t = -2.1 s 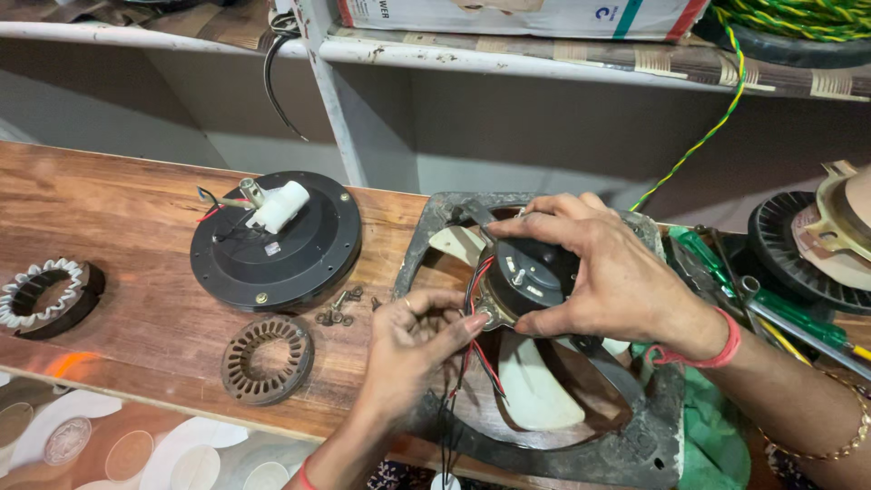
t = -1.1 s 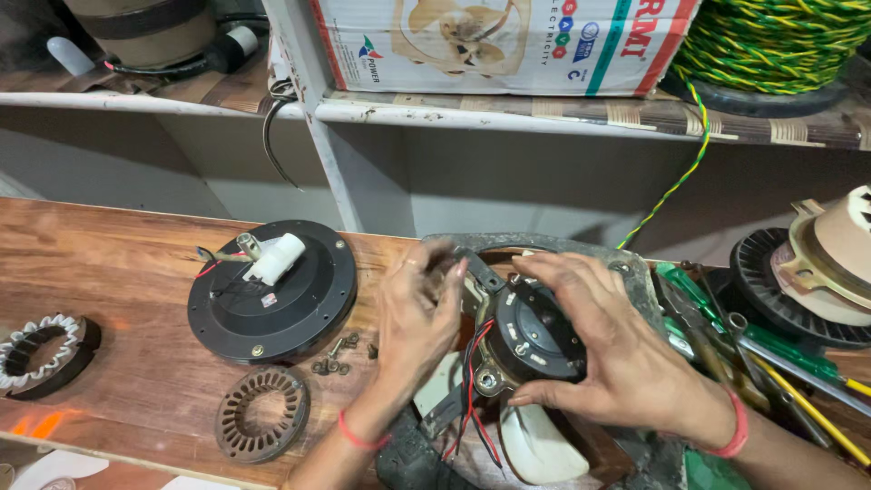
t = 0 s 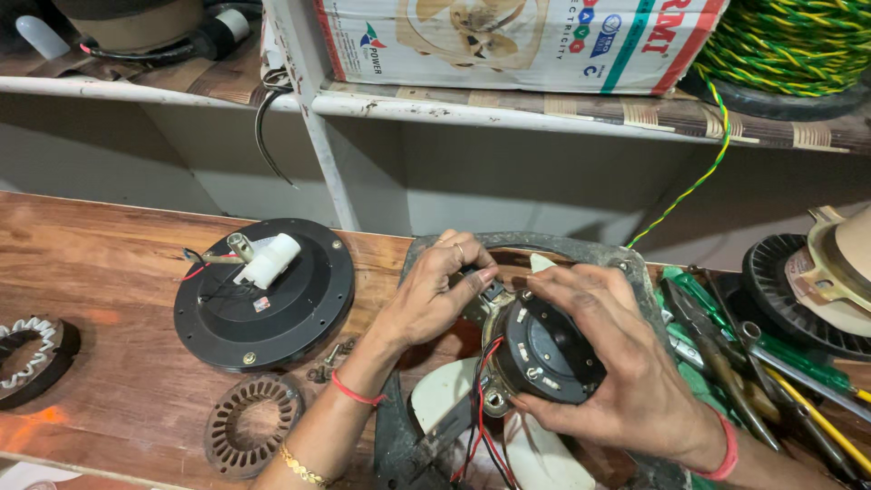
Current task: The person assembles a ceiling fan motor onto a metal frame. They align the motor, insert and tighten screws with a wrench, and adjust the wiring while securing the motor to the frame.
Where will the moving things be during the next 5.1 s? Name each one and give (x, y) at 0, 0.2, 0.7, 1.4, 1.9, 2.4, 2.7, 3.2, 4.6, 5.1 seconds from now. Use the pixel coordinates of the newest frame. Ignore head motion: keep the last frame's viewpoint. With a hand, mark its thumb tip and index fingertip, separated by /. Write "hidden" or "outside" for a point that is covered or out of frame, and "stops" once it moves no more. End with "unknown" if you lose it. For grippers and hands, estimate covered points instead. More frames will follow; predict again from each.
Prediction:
black fan motor with white blades: (548, 350) (542, 341) (534, 355) (533, 343) (550, 321) (534, 309) (541, 311) (537, 310) (530, 317) (530, 317)
square grey metal fan frame: (533, 388) (531, 384) (521, 386) (523, 384) (541, 382) (546, 377) (554, 376) (546, 385) (538, 384) (538, 384)
left hand: (490, 276)/(488, 273) (496, 281)/(494, 278) (487, 282)/(485, 279) (484, 284)/(483, 277) (499, 276)/(489, 268) (475, 274)/(475, 273) (480, 277)/(480, 275) (478, 275)/(474, 270) (409, 280)/(393, 271) (356, 370)/(356, 363)
right hand: (522, 401)/(537, 284) (517, 393)/(532, 275) (518, 401)/(530, 287) (519, 396)/(529, 279) (624, 366)/(645, 217) (604, 288)/(593, 283) (590, 287)/(577, 287) (578, 282)/(571, 290) (593, 299)/(589, 312) (587, 309)/(586, 315)

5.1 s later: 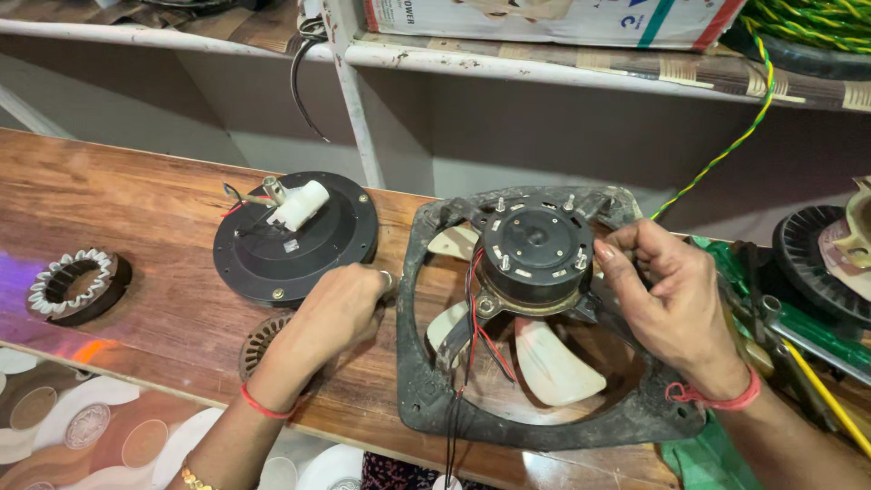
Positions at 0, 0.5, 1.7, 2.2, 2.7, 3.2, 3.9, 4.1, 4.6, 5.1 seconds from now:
left hand: (375, 305)/(375, 298) (394, 303)/(390, 293) (617, 396)/(587, 312) (570, 314)/(604, 306) (578, 306)/(599, 294) (580, 309)/(603, 300) (563, 328)/(591, 321) stops
right hand: (603, 250)/(603, 257) (616, 254)/(624, 249) (611, 310)/(610, 292) (625, 299)/(616, 278) (620, 302)/(615, 283) (615, 311)/(612, 302) (632, 314)/(608, 300) (643, 322)/(608, 310) (633, 334)/(615, 323) (626, 335)/(613, 320)

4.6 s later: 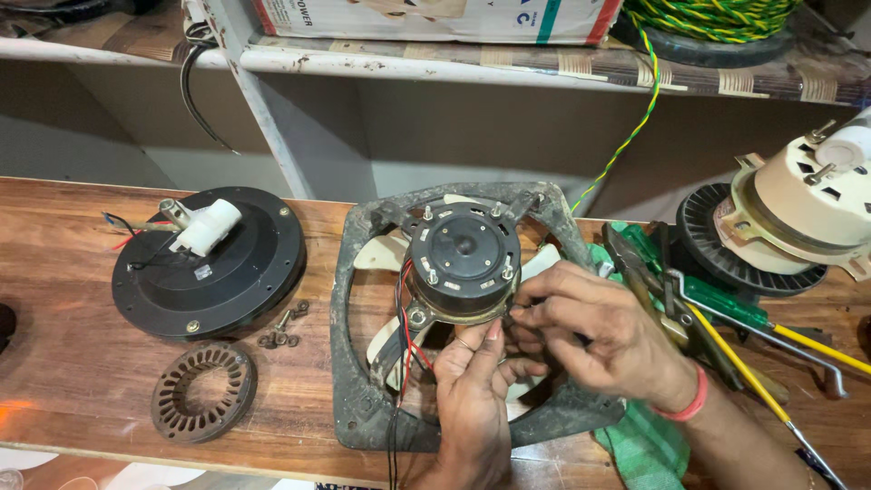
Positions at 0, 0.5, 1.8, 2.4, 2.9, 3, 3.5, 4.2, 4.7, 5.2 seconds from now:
left hand: (492, 327)/(521, 317) (493, 326)/(522, 315) (506, 320)/(515, 328) (504, 320)/(515, 329) (494, 319)/(512, 325) (492, 321)/(510, 325) (493, 326)/(514, 315) (485, 322)/(502, 331) (492, 309)/(514, 319) (526, 313)/(532, 301)
right hand: (552, 325)/(534, 317) (546, 326)/(533, 314) (527, 300)/(525, 313) (537, 304)/(518, 287) (537, 319)/(526, 268) (538, 322)/(530, 268) (534, 320)/(535, 282) (534, 318)/(528, 291) (533, 315)/(540, 288) (492, 324)/(477, 279)

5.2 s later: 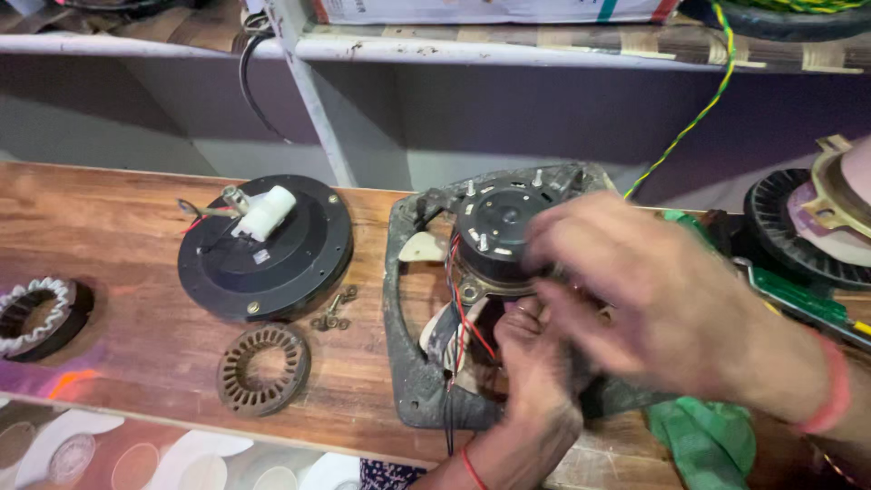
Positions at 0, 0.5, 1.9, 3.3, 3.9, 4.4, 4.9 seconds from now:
left hand: (579, 298)/(584, 287) (562, 319)/(569, 309) (566, 317)/(576, 293) stops
right hand: (553, 304)/(540, 257) (329, 332)/(342, 325) (586, 279)/(582, 263) (583, 287)/(597, 273) (576, 289)/(599, 275) (579, 293)/(594, 270) (580, 291)/(591, 273)

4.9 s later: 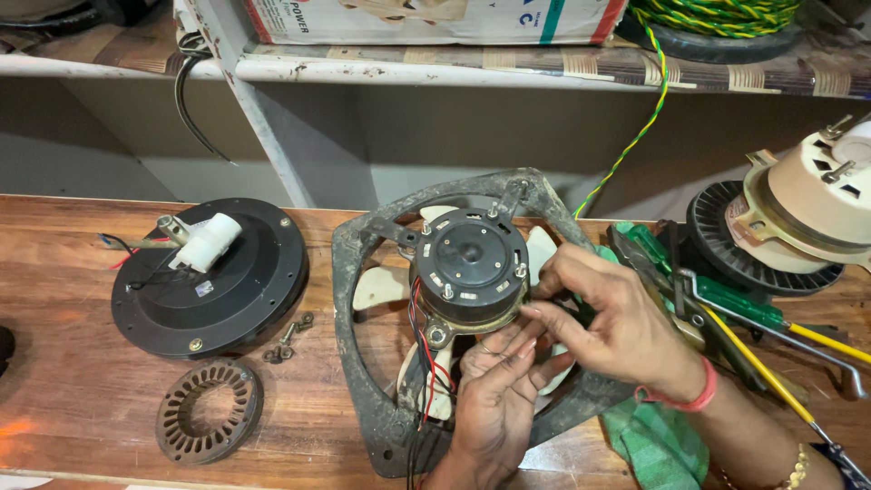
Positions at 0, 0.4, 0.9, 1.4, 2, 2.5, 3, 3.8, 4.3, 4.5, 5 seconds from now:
L-shaped steel socket wrench: (770, 329) (770, 329) (770, 329) (770, 329) (770, 329) (770, 329) (770, 329) (703, 310) (650, 295) (646, 279) (630, 250)
left hand: (527, 348)/(534, 312) (531, 347)/(544, 313) (527, 342)/(541, 311) (508, 321)/(538, 306) (523, 314)/(543, 310) (524, 312)/(543, 323) (519, 313)/(545, 319) (557, 313)/(557, 308) (560, 318)/(560, 313) stops
right hand: (537, 317)/(547, 298) (549, 309)/(555, 300) (536, 309)/(560, 302) (549, 302)/(538, 286) (568, 327)/(570, 313) (553, 319)/(575, 313) (600, 305)/(617, 280) (765, 344)/(761, 314) (639, 304)/(596, 279) (636, 289)/(599, 273) (623, 268)/(590, 265)

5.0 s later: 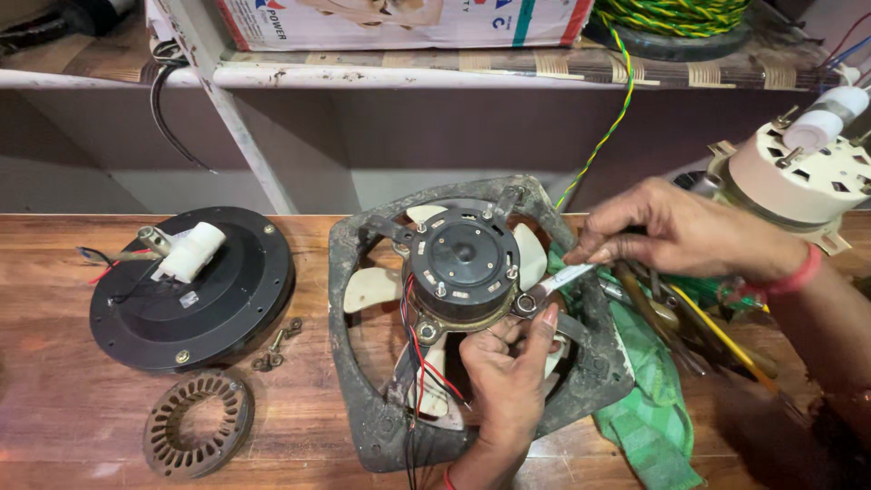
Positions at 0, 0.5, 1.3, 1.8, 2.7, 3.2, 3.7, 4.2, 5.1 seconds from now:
L-shaped steel socket wrench: (612, 246) (650, 351) (621, 248) (620, 256) (640, 330) (641, 292) (593, 214) (564, 209) (655, 355)
left hand: (552, 315)/(549, 307) (548, 319)/(545, 319) (550, 317)/(549, 309) (547, 318)/(545, 307) (545, 320)/(543, 315) (546, 316)/(541, 307) (549, 317)/(547, 317) (551, 318)/(547, 320) (536, 328)/(525, 322)
right hand: (607, 264)/(574, 262) (623, 353)/(607, 320) (600, 270)/(587, 261) (587, 281)/(591, 279) (592, 328)/(589, 329) (616, 292)/(605, 291) (545, 272)/(538, 264) (535, 274)/(526, 260) (565, 324)/(588, 323)

